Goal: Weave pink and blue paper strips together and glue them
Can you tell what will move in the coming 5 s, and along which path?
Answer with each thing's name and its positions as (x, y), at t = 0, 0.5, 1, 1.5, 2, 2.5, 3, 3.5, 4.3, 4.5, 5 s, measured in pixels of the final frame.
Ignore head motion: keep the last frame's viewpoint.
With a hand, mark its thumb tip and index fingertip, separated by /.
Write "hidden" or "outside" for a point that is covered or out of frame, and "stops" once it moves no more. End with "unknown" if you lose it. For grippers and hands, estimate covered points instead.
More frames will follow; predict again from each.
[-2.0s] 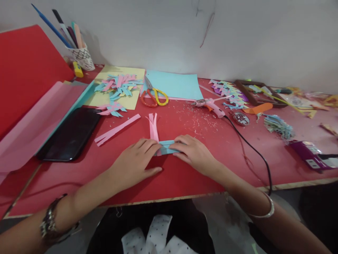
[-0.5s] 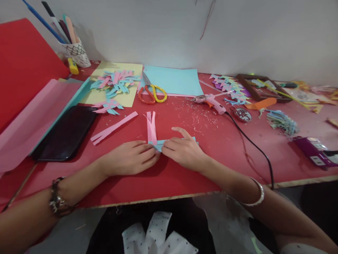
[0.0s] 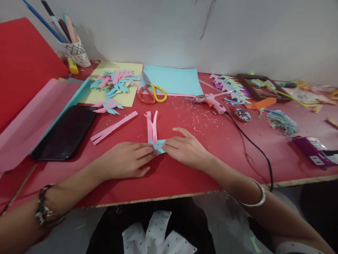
left hand: (150, 163)/(157, 156) (157, 155)/(154, 154) (158, 153)/(154, 153) (154, 148)/(153, 149) (156, 152)/(154, 152) (155, 145)/(155, 147) (156, 145)/(154, 151) (157, 145)/(154, 150) (157, 145)/(153, 150) (157, 145)/(153, 150) (157, 146)/(156, 145)
right hand: (167, 146)/(167, 151) (167, 155)/(166, 151) (170, 152)/(166, 148) (170, 140)/(167, 142) (164, 136)/(160, 136) (171, 139)/(168, 138) (178, 144)/(177, 143) (182, 140)/(180, 141) (178, 143)/(176, 145) (181, 141)/(179, 146) (177, 139)/(169, 135)

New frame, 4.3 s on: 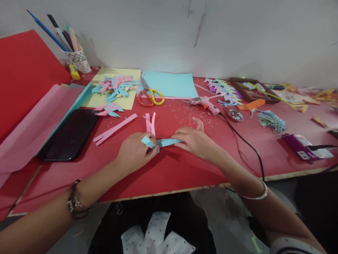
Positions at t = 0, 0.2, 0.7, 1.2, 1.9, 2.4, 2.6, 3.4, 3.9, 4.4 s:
woven blue and pink paper strips: (162, 143) (162, 142) (162, 142) (155, 137) (159, 142) stops
left hand: (156, 144)/(153, 149) (156, 144)/(153, 149) (156, 146)/(155, 145) (154, 142)/(150, 146) (155, 141)/(156, 143) stops
right hand: (176, 142)/(174, 144) (178, 140)/(177, 145) (174, 137)/(167, 134) (151, 140)/(144, 136) (174, 144)/(172, 140) (173, 145)/(171, 143) (172, 139)/(174, 147) (168, 145)/(168, 143) (163, 144)/(162, 140) (176, 138)/(169, 141)

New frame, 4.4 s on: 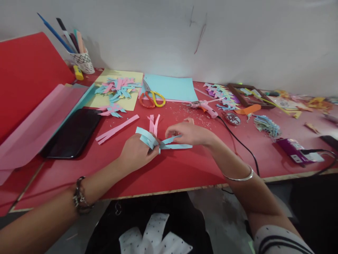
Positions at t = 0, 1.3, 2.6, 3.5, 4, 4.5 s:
woven blue and pink paper strips: (160, 144) (156, 140) (155, 140) (153, 139) (153, 140) (163, 145)
long folded pink paper strip: (118, 128) (118, 128) (170, 138) (162, 142) (161, 143) (166, 154)
left hand: (157, 145)/(157, 146) (156, 138)/(153, 147) (156, 140)/(151, 150) (155, 139)/(148, 151) (157, 139)/(148, 150) (155, 151)/(161, 145)
right hand: (176, 139)/(169, 141) (158, 110)/(149, 111) (172, 146)/(174, 151) (164, 156)/(159, 160) (163, 155)/(158, 158) (163, 165)/(156, 160)

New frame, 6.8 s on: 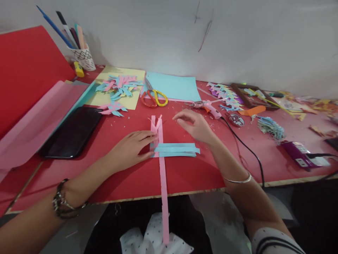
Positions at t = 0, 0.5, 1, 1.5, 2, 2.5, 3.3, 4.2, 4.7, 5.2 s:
left hand: (152, 150)/(157, 139) (152, 150)/(157, 141) (152, 150)/(157, 141) (152, 150)/(157, 140) (157, 150)/(160, 138) (158, 152)/(159, 135) (161, 155)/(157, 154) (160, 143)/(164, 144) (162, 146)/(154, 154) (158, 139)/(161, 146)
right hand: (176, 122)/(171, 124) (162, 127)/(152, 130) (158, 122)/(159, 124) (159, 119)/(158, 121) (173, 105)/(170, 104) (171, 155)/(167, 154) (154, 143)/(153, 147) (179, 142)/(173, 140) (157, 136)/(151, 131) (164, 171)/(161, 157)

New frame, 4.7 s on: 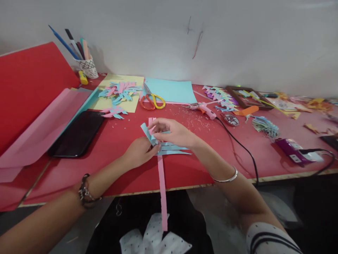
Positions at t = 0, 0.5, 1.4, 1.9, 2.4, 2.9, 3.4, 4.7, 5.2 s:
long folded pink paper strip: (162, 176) (162, 176) (161, 145) (158, 140) (159, 137) (159, 137) (162, 135) (160, 136) (159, 137)
left hand: (159, 144)/(153, 152) (155, 138)/(159, 145) (155, 139)/(157, 146) (156, 141)/(151, 147) (158, 146)/(155, 149) (159, 149)/(157, 151) (160, 148)/(158, 151) (154, 140)/(155, 146) (154, 138)/(155, 146)
right hand: (154, 134)/(149, 130) (162, 167)/(159, 155) (160, 150)/(160, 154) (157, 144)/(160, 145) (159, 133)/(161, 134) (159, 130)/(161, 135) (161, 125)/(159, 122) (156, 158)/(158, 145) (159, 156)/(159, 149)

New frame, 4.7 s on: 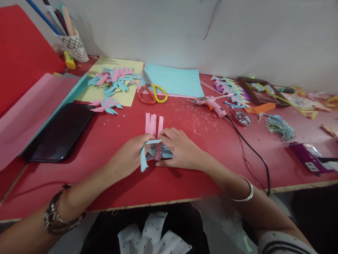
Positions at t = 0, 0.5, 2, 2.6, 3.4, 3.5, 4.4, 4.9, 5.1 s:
long folded pink paper strip: (160, 137) (159, 138) (157, 135) (157, 134) (159, 133) (159, 132) (158, 131) stops
left hand: (152, 144)/(153, 149) (153, 141)/(154, 149) (155, 160)/(157, 152) (150, 163)/(157, 153) (145, 158)/(149, 144) (146, 156)/(149, 146) (147, 151)/(146, 153) (145, 151)/(152, 150) (144, 151)/(154, 150)
right hand: (155, 163)/(157, 147) (158, 161)/(158, 152) (158, 160)/(159, 151) (190, 122)/(187, 118) (157, 161)/(158, 148) (157, 160)/(158, 148) (155, 155)/(157, 148) (160, 145)/(158, 147) (164, 140)/(152, 139)

